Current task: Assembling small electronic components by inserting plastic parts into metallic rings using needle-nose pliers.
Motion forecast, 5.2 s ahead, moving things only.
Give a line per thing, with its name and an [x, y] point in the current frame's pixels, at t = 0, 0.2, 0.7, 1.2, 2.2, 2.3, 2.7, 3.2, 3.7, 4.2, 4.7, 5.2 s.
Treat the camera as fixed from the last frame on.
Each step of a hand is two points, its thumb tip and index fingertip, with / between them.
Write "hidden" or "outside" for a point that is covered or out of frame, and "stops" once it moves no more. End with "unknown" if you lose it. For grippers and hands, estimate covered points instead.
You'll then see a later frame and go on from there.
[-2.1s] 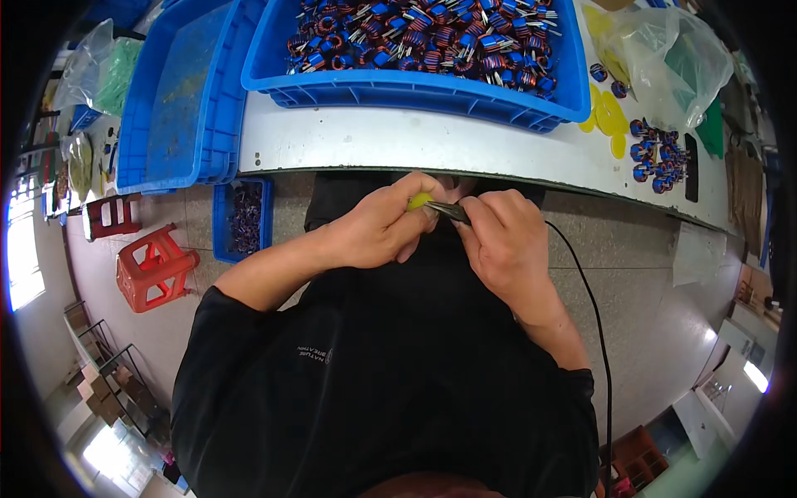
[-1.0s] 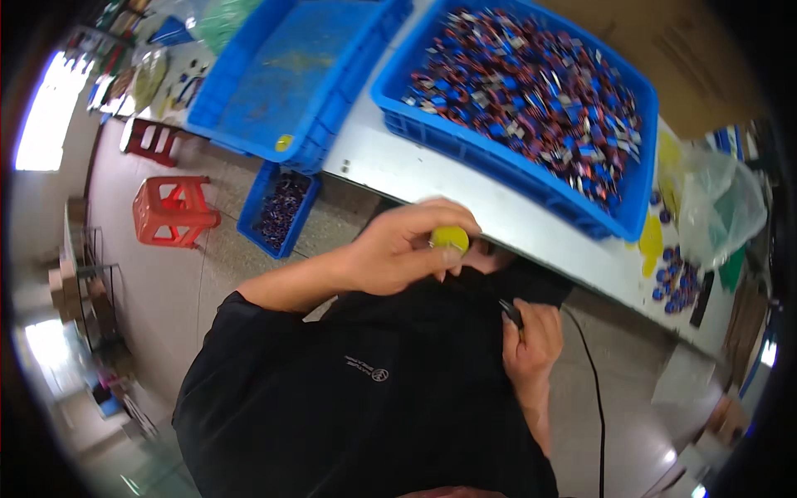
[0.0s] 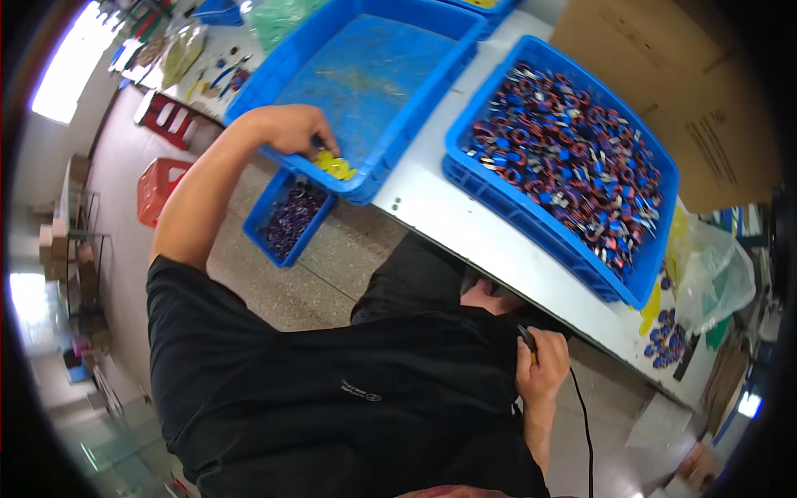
needle-nose pliers with yellow handles: [529, 340] [526, 341] [530, 348] [530, 352] [554, 354] [559, 348] [554, 332] stops
blue and copper ring coil: hidden hidden hidden hidden [582, 269] [577, 286] [546, 304] [557, 319] stops
left hand: [306, 158]/[331, 155] [300, 161]/[325, 153] [300, 152]/[322, 142] [544, 146]/[543, 132] [577, 266]/[591, 248] [570, 284]/[581, 268] [545, 291]/[552, 283] [544, 323]/[559, 299] [539, 330]/[558, 306] [536, 324]/[554, 299] [533, 323]/[553, 311] [531, 332]/[547, 310]
right hand: [522, 343]/[529, 332] [519, 344]/[528, 333] [525, 350]/[534, 339] [525, 355]/[534, 344] [547, 356]/[555, 346] [549, 351]/[557, 341] [545, 341]/[553, 327] [543, 340]/[548, 328] [544, 340]/[548, 328] [540, 343]/[547, 329] [540, 344]/[547, 334] [547, 345]/[555, 333]

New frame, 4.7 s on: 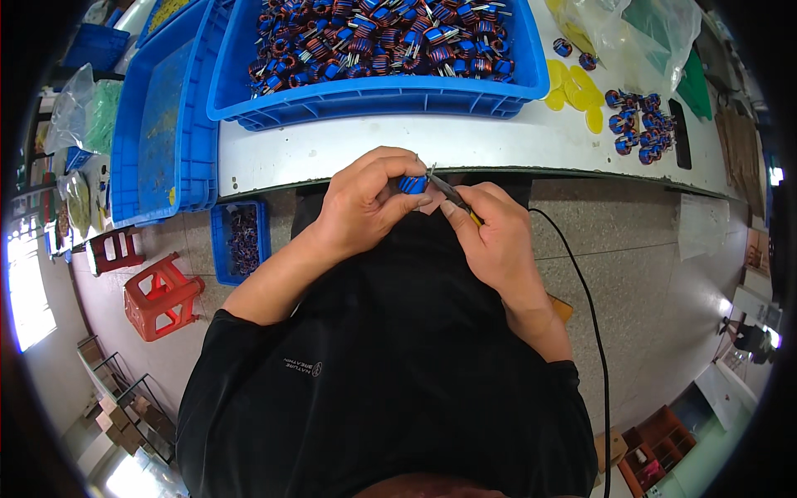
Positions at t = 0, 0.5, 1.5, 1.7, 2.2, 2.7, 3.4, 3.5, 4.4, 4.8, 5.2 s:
needle-nose pliers with yellow handles: [453, 195] [457, 194] [457, 190] [457, 192] [485, 180] [611, 167] [595, 187] [585, 183] [518, 141] [516, 140] [509, 143]
blue and copper ring coil: [413, 183] [417, 178] [413, 183] [415, 182] [452, 166] [606, 143] stops
left hand: [420, 195]/[423, 168] [418, 206]/[425, 171] [418, 190]/[419, 169] [420, 192]/[418, 169] [437, 187]/[439, 161] [432, 160]/[436, 147] [434, 162]/[437, 152] [435, 161]/[438, 150] [275, 57]/[275, 41] [317, 58]/[326, 44] [307, 34]/[313, 17]
right hand: [449, 212]/[450, 196] [453, 209]/[455, 190] [452, 207]/[452, 183] [452, 206]/[454, 184] [488, 193]/[490, 185] [603, 181]/[609, 180] [588, 194]/[597, 187] [577, 188]/[585, 180] [519, 144]/[521, 128] [519, 144]/[521, 127] unknown

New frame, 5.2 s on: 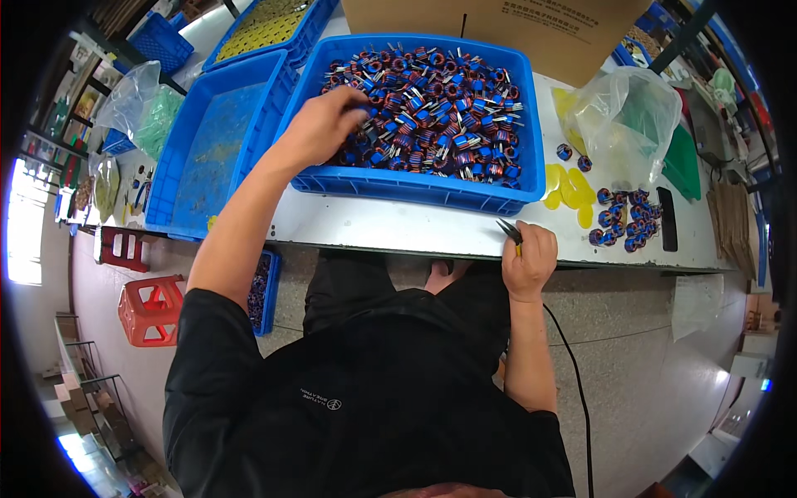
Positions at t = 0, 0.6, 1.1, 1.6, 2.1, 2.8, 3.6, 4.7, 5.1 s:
needle-nose pliers with yellow handles: [510, 237] [498, 243] [456, 248] [452, 257] [444, 263] [447, 280] [449, 290] [573, 201] [587, 204]
blue and copper ring coil: [364, 113] [417, 209] [430, 241] [424, 241] [417, 250] [419, 273] [427, 274] [416, 265] [412, 265]
left hand: [361, 120]/[367, 105] [403, 176]/[427, 206] [422, 212]/[433, 237] [431, 254]/[436, 230] [425, 265]/[435, 236] [426, 284]/[443, 262] [430, 282]/[447, 259] [410, 252]/[421, 247] [408, 250]/[417, 251]

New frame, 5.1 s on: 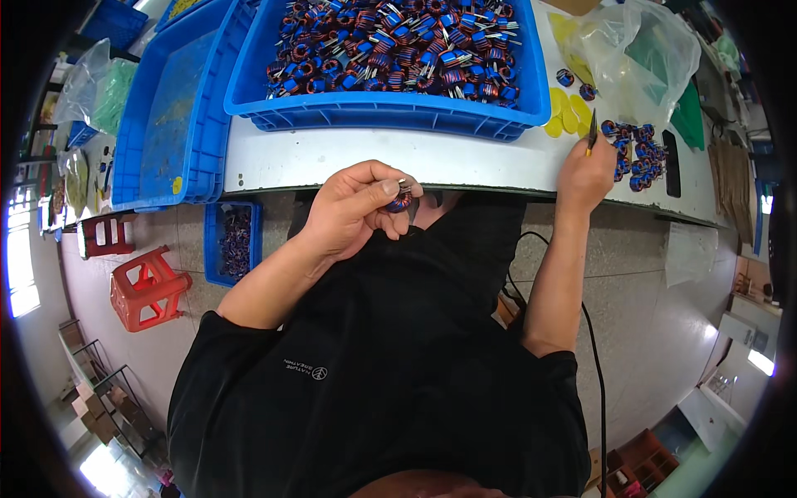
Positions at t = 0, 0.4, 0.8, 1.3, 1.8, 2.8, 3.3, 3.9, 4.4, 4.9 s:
needle-nose pliers with yellow handles: [592, 134] [499, 191] [481, 193] [466, 201] [463, 218] [473, 228] [473, 216] [484, 215] [478, 218] [481, 221]
blue and copper ring coil: [398, 199] [417, 200] [418, 201] [423, 195] [415, 199] [427, 215] [426, 212] [432, 212] [434, 214] [438, 217]
yellow plastic disc: hidden [466, 181] [450, 188] [437, 183] [435, 188] [435, 196] [438, 196] [447, 198] [447, 202] [451, 207]
left hand: [392, 182]/[404, 183] [413, 186]/[423, 185] [412, 188]/[423, 184] [420, 190]/[428, 180] [428, 201]/[430, 185] [429, 226]/[435, 197] [429, 223]/[438, 200] [439, 220]/[447, 203] [440, 215]/[447, 207] [442, 216]/[451, 208]
right hand: [586, 140]/[591, 134] [480, 189]/[489, 175] [460, 199]/[466, 185] [447, 201]/[455, 188] [443, 212]/[449, 195] [446, 216]/[451, 205] [448, 216]/[454, 206] [456, 217]/[462, 207] [453, 220]/[459, 210] [458, 223]/[464, 213]

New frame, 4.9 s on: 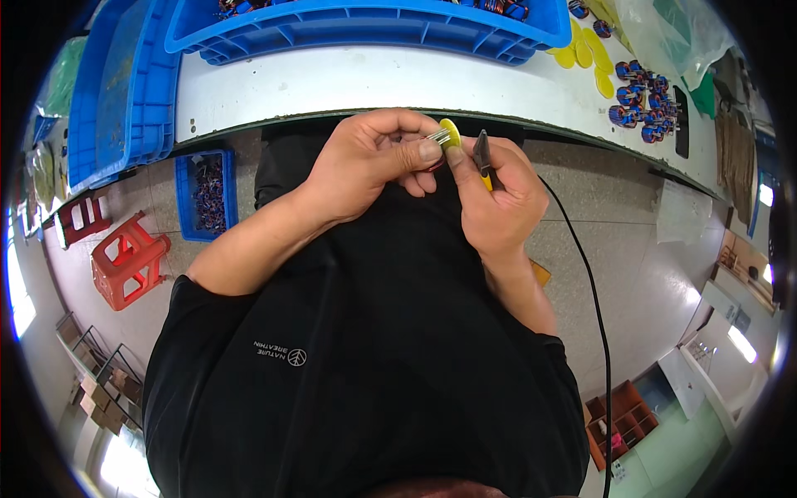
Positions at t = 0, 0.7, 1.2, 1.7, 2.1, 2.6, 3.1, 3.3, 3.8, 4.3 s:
needle-nose pliers with yellow handles: [482, 156] [467, 174] [469, 181] [515, 177] [493, 178] [484, 186] [492, 165] [483, 173] [480, 177] [487, 181]
blue and copper ring coil: [428, 149] [425, 163] [428, 164] [432, 156] [434, 176] [427, 174] [430, 168] [431, 168] [428, 167] [434, 174]
yellow plastic disc: [451, 134] [443, 151] [445, 152] [480, 154] [453, 163] [444, 171] [456, 149] [450, 150] [450, 150] [455, 159]
left hand: [435, 147]/[445, 139] [433, 158]/[441, 155] [437, 160]/[443, 159] [432, 158]/[446, 145] [434, 186]/[458, 162] [431, 184]/[448, 159] [440, 194]/[445, 149] [443, 194]/[444, 148] [441, 194]/[443, 154] [443, 202]/[449, 168]
right hand: [453, 157]/[461, 145] [448, 169]/[453, 162] [449, 179]/[453, 165] [483, 171]/[490, 161] [468, 174]/[469, 162] [458, 179]/[458, 168] [466, 166]/[472, 153] [456, 171]/[463, 158] [457, 174]/[462, 162] [462, 183]/[466, 172]

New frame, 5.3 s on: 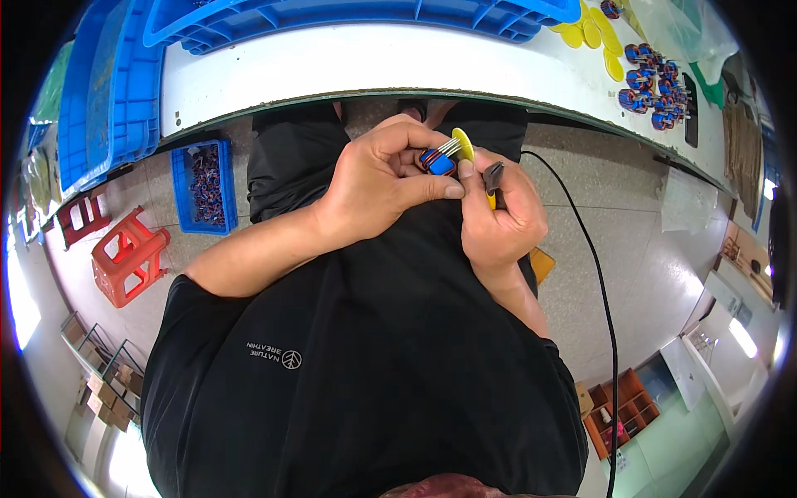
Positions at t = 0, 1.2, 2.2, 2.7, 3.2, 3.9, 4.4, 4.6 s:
needle-nose pliers with yellow handles: [493, 181] [489, 199] [496, 201] [502, 210] [498, 227] [496, 216] [494, 217] [502, 207]
blue and copper ring coil: [438, 162] [440, 168] [444, 180] [444, 193] [443, 207] [440, 207] [442, 200] [444, 196]
yellow plastic disc: [463, 144] [467, 156] [465, 164] [466, 179] [466, 196] [466, 192] [465, 187] [469, 182]
left hand: [454, 191]/[452, 153] [451, 197]/[460, 158] [446, 193]/[454, 170] [442, 208]/[455, 183] [439, 228]/[454, 202] [443, 222]/[458, 201] [448, 213]/[460, 190] [450, 211]/[460, 190]
right hand: [466, 171]/[471, 157] [465, 184]/[469, 173] [465, 186]/[470, 177] [470, 199]/[474, 187] [468, 215]/[471, 202] [470, 215]/[470, 196] [470, 211]/[470, 189] [471, 203]/[473, 185]

